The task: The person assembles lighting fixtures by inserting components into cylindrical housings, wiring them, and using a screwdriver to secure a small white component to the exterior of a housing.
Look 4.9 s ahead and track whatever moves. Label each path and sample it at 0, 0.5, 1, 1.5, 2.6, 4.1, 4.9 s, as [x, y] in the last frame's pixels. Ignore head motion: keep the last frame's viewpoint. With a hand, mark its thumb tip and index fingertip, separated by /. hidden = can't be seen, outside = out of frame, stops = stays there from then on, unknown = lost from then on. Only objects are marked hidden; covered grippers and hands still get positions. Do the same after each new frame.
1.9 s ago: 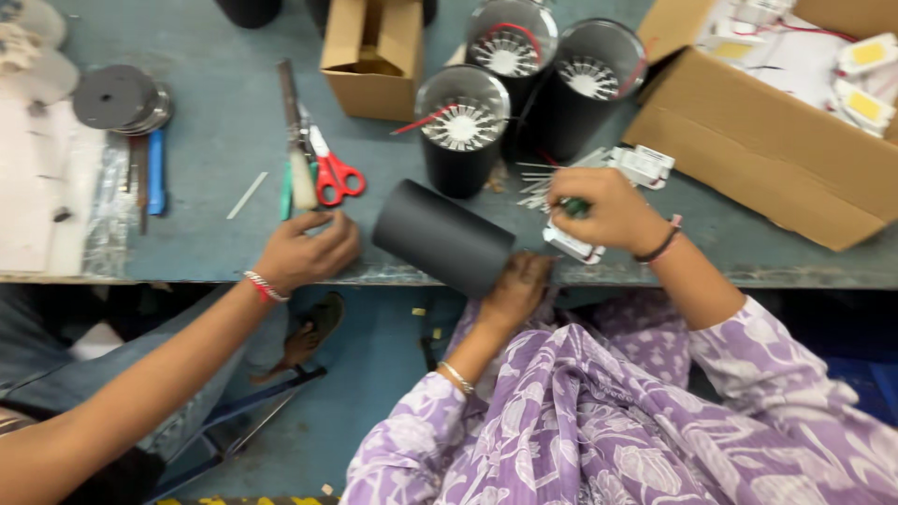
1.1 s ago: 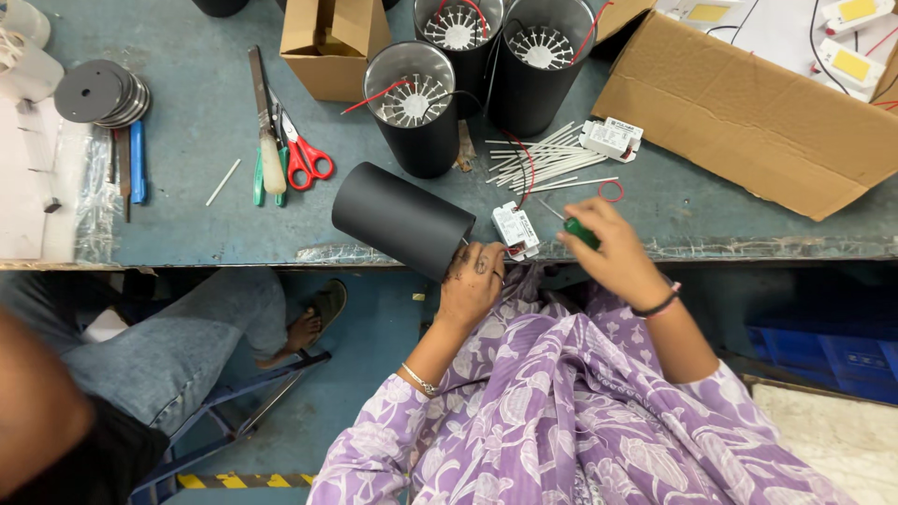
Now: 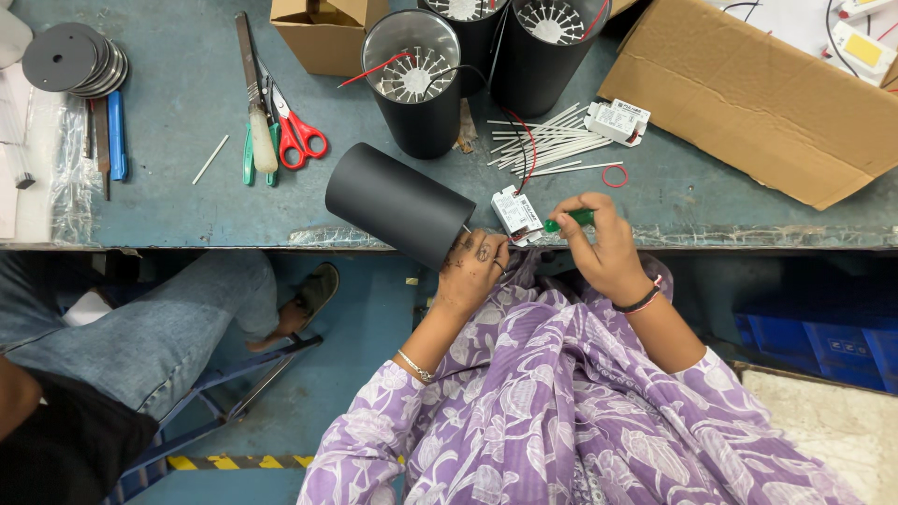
black cylindrical lamp housing: [400, 205] [403, 205] [401, 187] stops
green-handled screwdriver: [558, 223] [555, 231] [583, 214] [546, 222] [527, 224] [522, 230] [552, 220]
white LED driver with red and black wires: [516, 215] [517, 212] [520, 221] [518, 217] [488, 218] [484, 213] [494, 219]
left hand: [504, 242]/[502, 240] [513, 245]/[508, 242] [502, 241]/[502, 235] [493, 245]/[498, 234] [484, 249]/[480, 244] [480, 241]/[477, 245] [482, 241]/[483, 238]
right hand: [562, 218]/[575, 201] [546, 238]/[563, 235] [587, 204]/[595, 194] [566, 200]/[545, 216] [549, 200]/[529, 221] [534, 211]/[530, 237] [532, 228]/[538, 210]

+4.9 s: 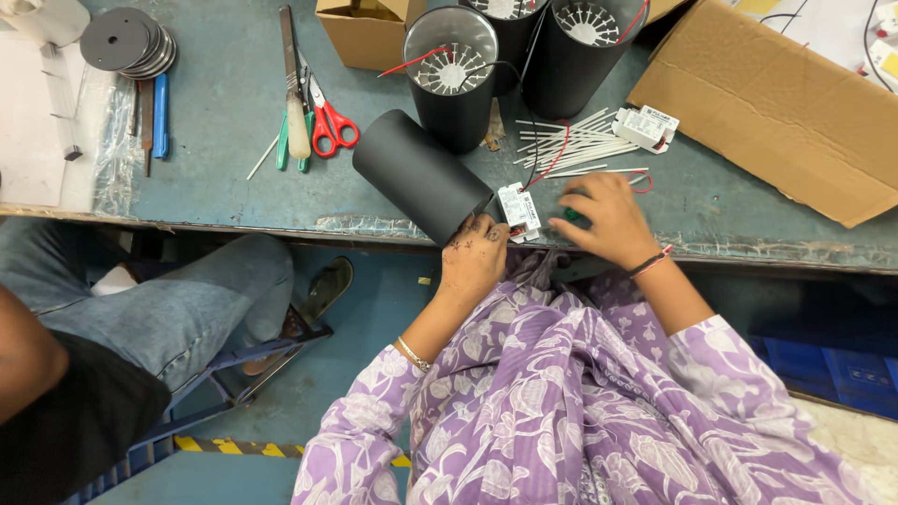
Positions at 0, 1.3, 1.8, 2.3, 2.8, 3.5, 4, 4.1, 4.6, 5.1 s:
black cylindrical lamp housing: [422, 177] [435, 196] [413, 170] [414, 168] [418, 169] stops
green-handled screwdriver: [577, 216] [613, 167] [613, 167] [605, 184] [560, 221] [548, 204] [534, 218] [545, 206] [543, 207] [579, 196]
white LED driver with red and black wires: [519, 212] [538, 220] [537, 206] [534, 205] [534, 205] [511, 199] [513, 200] stops
left hand: [505, 234]/[506, 232] [518, 246]/[524, 237] [502, 225]/[505, 215] [506, 225]/[505, 218] [511, 229]/[509, 219] [506, 233]/[504, 226] stops
right hand: [556, 225]/[563, 207] [544, 220]/[542, 213] [568, 208]/[540, 188] [615, 190]/[600, 179] [546, 236]/[550, 213] [519, 228]/[525, 225] [522, 227]/[529, 219] [527, 224]/[542, 214] [525, 219]/[542, 220] [604, 162]/[580, 212]

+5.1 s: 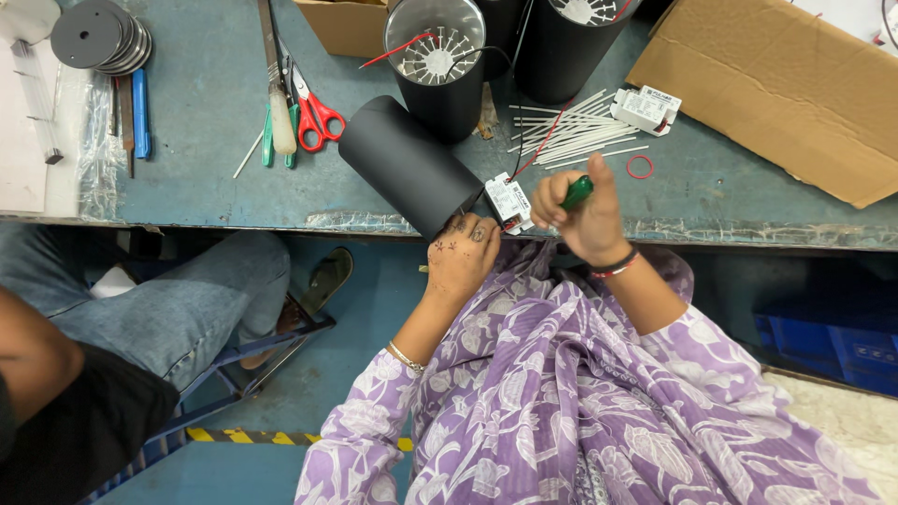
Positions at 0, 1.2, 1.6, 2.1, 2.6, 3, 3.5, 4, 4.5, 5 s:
black cylindrical lamp housing: [410, 166] [410, 168] [411, 167] [410, 167] [411, 169] [412, 169] [421, 177] [417, 172] [424, 184] [430, 188]
green-handled screwdriver: [568, 199] [549, 203] [551, 197] [541, 208] [535, 215] [531, 214] [545, 220] [578, 213] [588, 231] hidden
white LED driver with red and black wires: [509, 202] [509, 203] [509, 203] [506, 201] [503, 200] [503, 197] [511, 203] [513, 198] [519, 201] [545, 209]
left hand: [498, 229]/[493, 228] [497, 230]/[493, 230] [498, 230]/[493, 230] [499, 231]/[494, 229] [502, 231]/[498, 228] [501, 232]/[495, 233] [499, 244]/[495, 238] [509, 236]/[505, 227] stops
right hand: [596, 156]/[573, 207] [577, 181]/[556, 206] [569, 155]/[561, 199] [553, 174]/[554, 210] [541, 186]/[547, 218] [536, 187]/[546, 218] [545, 194]/[552, 224] [587, 192]/[591, 219] [580, 231]/[581, 227] [559, 238]/[540, 235]

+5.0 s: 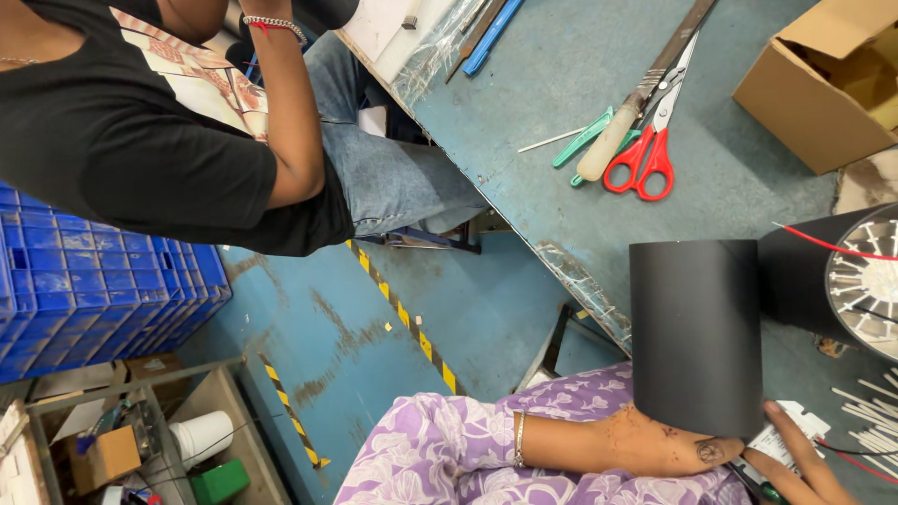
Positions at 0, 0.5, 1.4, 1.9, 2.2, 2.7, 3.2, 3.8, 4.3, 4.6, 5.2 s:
white LED driver with red and black wires: [786, 440] [781, 454] [789, 447] outside outside [715, 499] [709, 488] outside [720, 496] [711, 492] [702, 493]
yellow adhesive backing strip: hidden hidden hidden hidden hidden [704, 473] [696, 451] outside outside outside [702, 371]
left hand: [719, 452]/[734, 447] [723, 449]/[739, 443] [719, 447]/[739, 438] outside outside outside outside [612, 345]/[604, 348] outside outside [673, 373]/[666, 365]
right hand: [764, 478]/[746, 451] [788, 486]/[775, 453] [802, 483]/[756, 423] outside/[761, 504] outside/[757, 473] outside/[739, 464] [727, 491]/[733, 462] outside/[745, 484] outside/[743, 483] outside/[734, 491] outside/[724, 483]

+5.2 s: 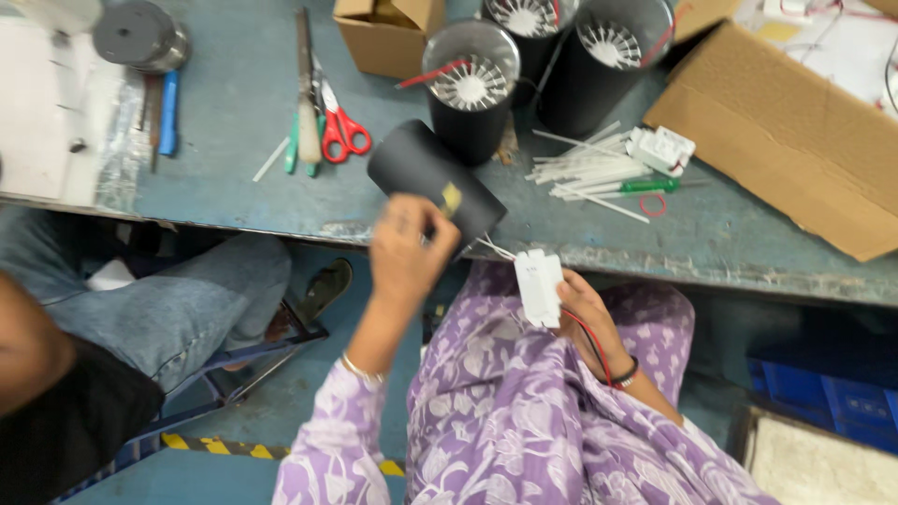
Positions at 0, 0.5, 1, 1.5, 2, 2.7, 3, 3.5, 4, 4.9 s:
black cylindrical lamp housing: [436, 185] [436, 185] [436, 185] [436, 185] [467, 213] [536, 220] [535, 221] [539, 241] [547, 239] [552, 230]
white LED driver with red and black wires: [539, 288] [549, 290] [544, 291] [543, 295] [543, 275] [533, 225] [527, 211] [527, 245] [537, 243] [560, 238]
left hand: [442, 215]/[432, 211] [397, 6]/[395, 3] [394, 42]/[395, 22] [464, 243]/[471, 220] [470, 222]/[484, 187] [503, 222]/[499, 203] [519, 232]/[508, 195] [547, 290]/[533, 226] [552, 280]/[538, 218] [553, 274]/[540, 221]
right hand: [564, 286]/[545, 274] [573, 286]/[553, 276] [568, 285]/[548, 276] [565, 292]/[548, 276] [559, 289]/[561, 271] [535, 238]/[545, 234] [528, 233]/[545, 224] [574, 294]/[557, 263] [581, 289]/[566, 262] [679, 189]/[667, 156]

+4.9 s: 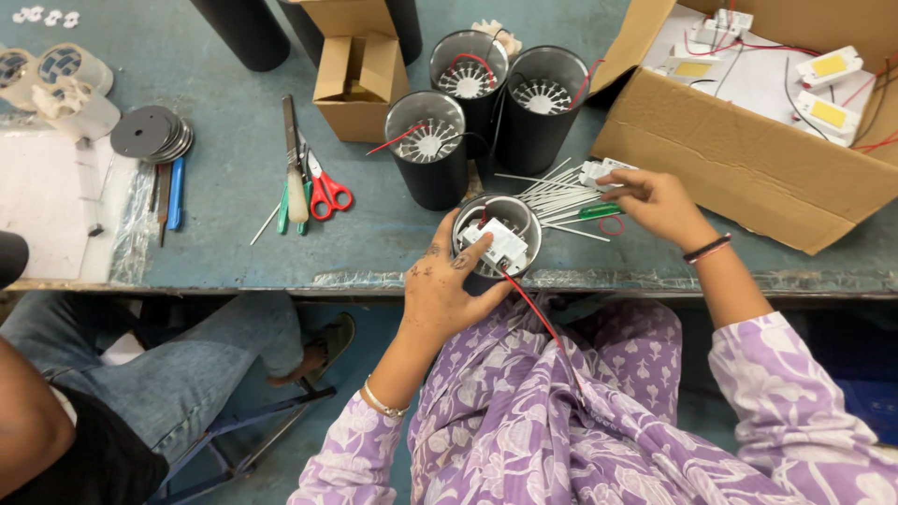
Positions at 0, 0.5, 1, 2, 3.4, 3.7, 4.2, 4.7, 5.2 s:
black cylindrical lamp housing: [495, 243] [481, 244] [239, 253] [208, 164] [208, 164] hidden hidden hidden hidden
white LED driver with red and black wires: [495, 245] [475, 248] [217, 255] [186, 153] [186, 153] hidden hidden hidden hidden
black cylindrical lamp housing: [428, 149] [428, 149] [428, 149] [435, 143] [503, 232] [504, 228] [510, 233] [505, 235] [501, 236]
thin white wire sleeves: hidden hidden hidden hidden hidden hidden [627, 64] [598, 64] [593, 82]
left hand: [509, 285]/[489, 238] [515, 284]/[447, 225] [289, 254]/[200, 256] [462, 172]/[429, 163] [510, 225]/[495, 191] [520, 197]/[520, 188] [501, 192]/[521, 163] [500, 195]/[520, 164] [502, 199]/[517, 170]
right hand: [621, 199]/[606, 172] [643, 225]/[640, 199] [663, 246]/[682, 215] [670, 237]/[668, 216] [571, 199]/[560, 191] [569, 194]/[564, 182] [593, 114]/[589, 88] [569, 114]/[564, 89] [561, 132]/[559, 101]

